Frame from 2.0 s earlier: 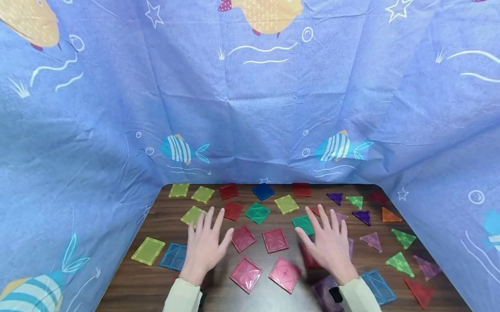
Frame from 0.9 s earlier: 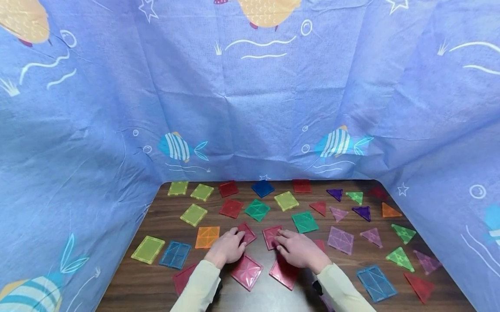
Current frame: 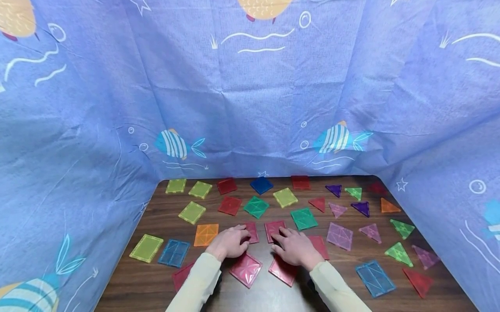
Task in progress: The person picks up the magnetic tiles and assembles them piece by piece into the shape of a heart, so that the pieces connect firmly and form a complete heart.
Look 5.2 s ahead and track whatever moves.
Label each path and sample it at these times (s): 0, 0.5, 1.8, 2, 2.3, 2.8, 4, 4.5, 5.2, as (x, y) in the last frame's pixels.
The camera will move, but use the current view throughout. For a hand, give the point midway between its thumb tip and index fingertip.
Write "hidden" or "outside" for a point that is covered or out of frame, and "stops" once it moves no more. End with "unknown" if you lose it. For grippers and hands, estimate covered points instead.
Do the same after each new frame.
pink square magnetic tile: (245, 270) (245, 270) (246, 269) (246, 268) (249, 265) (252, 261) stops
left hand: (249, 242) (254, 242) (254, 281) (257, 280) (260, 276) (263, 268) (267, 248) (262, 252) (262, 253)
right hand: (272, 244) (271, 244) (268, 246) (268, 246) (269, 247) (269, 244) (284, 261) (281, 283) (278, 279)

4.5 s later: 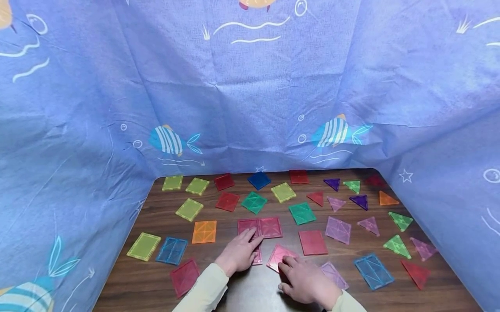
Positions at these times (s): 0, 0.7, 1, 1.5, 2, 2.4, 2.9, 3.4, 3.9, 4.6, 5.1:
pink square magnetic tile: (283, 262) (278, 257) stops
right hand: (280, 279) (276, 275) (273, 271) (273, 270) (273, 270) (273, 270) (276, 270) (289, 250) (269, 200) (256, 207) (257, 205)

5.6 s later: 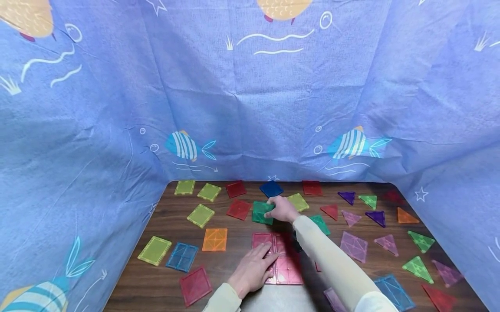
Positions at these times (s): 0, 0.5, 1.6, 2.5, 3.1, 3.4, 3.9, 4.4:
green square magnetic tile: (263, 213) (264, 219) (264, 226) stops
left hand: (277, 267) (278, 267) (277, 268) (258, 224) stops
right hand: (266, 214) (267, 222) (266, 230) (268, 232) (310, 217) stops

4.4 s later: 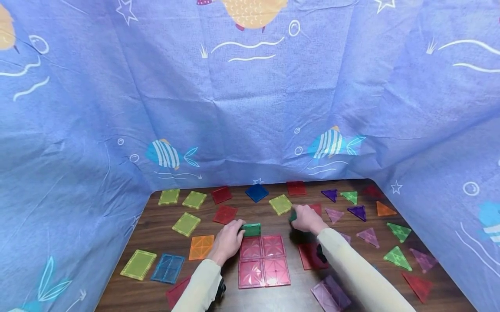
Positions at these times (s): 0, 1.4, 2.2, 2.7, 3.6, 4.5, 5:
pink square magnetic tile: (251, 247) (251, 247) (251, 247) (251, 247) (247, 252) (246, 256) (248, 258)
pink square magnetic tile: (251, 274) (251, 274) (251, 274) (251, 274) (251, 279) (256, 282) (260, 283)
green square magnetic tile: (296, 219) (269, 227) (271, 227) (273, 227) (264, 226) stops
red square magnetic tile: (312, 257) (312, 257) (312, 257) (312, 257) (312, 252) (297, 231) (286, 226)
left hand: (245, 230) (248, 228) (254, 228) (263, 227) (253, 227) stops
right hand: (295, 220) (269, 229) (270, 229) (273, 225) (314, 261) (293, 234) (282, 228)

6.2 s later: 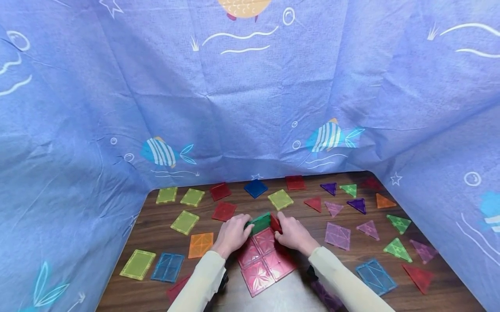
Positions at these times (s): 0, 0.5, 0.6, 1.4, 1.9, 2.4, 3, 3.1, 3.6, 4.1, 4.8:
pink square magnetic tile: (248, 254) (248, 254) (248, 254) (251, 247) (258, 240) stops
pink square magnetic tile: (266, 242) (266, 242) (266, 242) (272, 242) (280, 242) stops
pink square magnetic tile: (258, 278) (258, 278) (258, 278) (256, 272) (256, 265) stops
green square magnetic tile: (246, 230) (247, 229) (247, 229) (246, 229) (258, 222) stops
green square magnetic tile: (263, 222) (265, 222) (264, 222) (267, 223) (279, 223) (282, 224) stops
red square magnetic tile: (276, 224) (277, 223) (277, 224) (285, 235) (294, 239) (296, 241) stops
orange square magnetic tile: (201, 245) (201, 245) (201, 245) (202, 242) (206, 239) (220, 228) (234, 219) (238, 219) (246, 225) stops
left hand: (253, 226) (254, 226) (254, 226) (209, 241) (214, 242) (219, 232) (233, 223) (236, 221) (242, 222) (244, 224) (250, 223)
right hand: (278, 230) (271, 222) (268, 218) (269, 222) (281, 221) (285, 224) stops

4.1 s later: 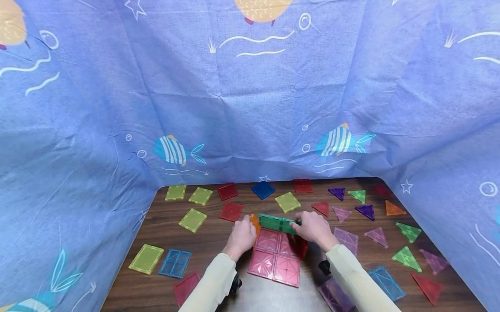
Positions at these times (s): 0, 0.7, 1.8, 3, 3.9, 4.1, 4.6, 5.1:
pink square magnetic tile: (263, 264) (263, 264) (260, 263) (261, 263) (261, 263) (261, 263) (260, 260) (258, 251)
pink square magnetic tile: (287, 271) (287, 271) (284, 273) (285, 275) (285, 275) (285, 275) (283, 274) (276, 269)
green square magnetic tile: (270, 222) (270, 222) (272, 222) (274, 223) (274, 223) (274, 223) (278, 222) (281, 220)
green square magnetic tile: (291, 226) (290, 227) (291, 229) (293, 230) (295, 232) (295, 232) (298, 234) (299, 235)
orange square magnetic tile: (255, 225) (256, 223) (257, 224) (259, 228) (259, 228) (259, 228) (262, 226) (265, 221)
red square magnetic tile: (231, 211) (231, 211) (231, 211) (232, 212) (235, 212) (234, 212) (231, 213) (233, 223)
left hand: (252, 224) (258, 223) (261, 224) (233, 217) (234, 217) (235, 218) (229, 217) (231, 225)

